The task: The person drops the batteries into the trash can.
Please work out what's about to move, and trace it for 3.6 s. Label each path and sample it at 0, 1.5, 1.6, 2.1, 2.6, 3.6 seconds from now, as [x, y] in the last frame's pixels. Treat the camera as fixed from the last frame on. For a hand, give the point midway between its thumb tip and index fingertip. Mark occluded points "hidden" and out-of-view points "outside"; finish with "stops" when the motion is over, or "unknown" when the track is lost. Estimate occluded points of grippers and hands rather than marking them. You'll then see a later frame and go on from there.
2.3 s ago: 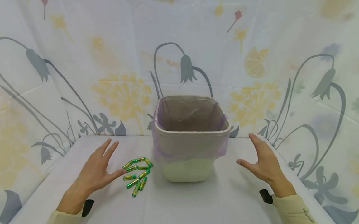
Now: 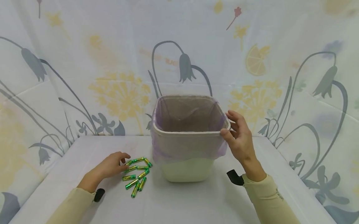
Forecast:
green and gold battery: [128, 164] [127, 165] [127, 165] [124, 164] [129, 141] [175, 95]
left hand: [132, 163] [128, 165] [128, 165] [125, 164] [130, 142] [174, 96]

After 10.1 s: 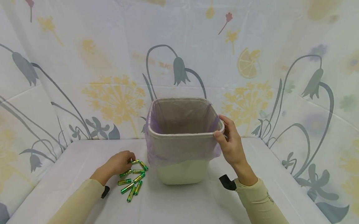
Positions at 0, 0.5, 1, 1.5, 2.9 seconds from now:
green and gold battery: [134, 162] [128, 152] [130, 127] [145, 99] [186, 117]
left hand: [135, 163] [129, 153] [132, 129] [144, 101] [185, 118]

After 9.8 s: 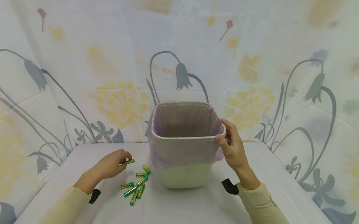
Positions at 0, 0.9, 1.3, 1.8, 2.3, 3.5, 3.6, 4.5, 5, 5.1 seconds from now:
green and gold battery: [128, 162] [143, 114] [165, 109] [177, 117] [184, 120] hidden hidden hidden hidden hidden
left hand: [131, 162] [145, 115] [167, 111] [178, 118] [184, 121] [184, 123] [184, 124] [162, 118] [148, 128] [146, 131]

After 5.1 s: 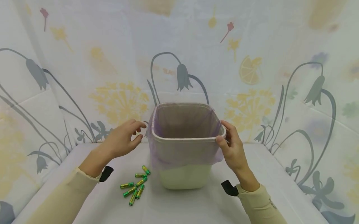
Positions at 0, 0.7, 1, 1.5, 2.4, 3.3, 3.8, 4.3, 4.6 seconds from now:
green and gold battery: [127, 185] [127, 185] [127, 185] [127, 185] [127, 185] [126, 185] [122, 168] [124, 140] [128, 124]
left hand: [146, 132] [142, 166] [136, 174] [133, 179] [129, 186] [129, 185] [126, 169] [127, 142] [131, 126]

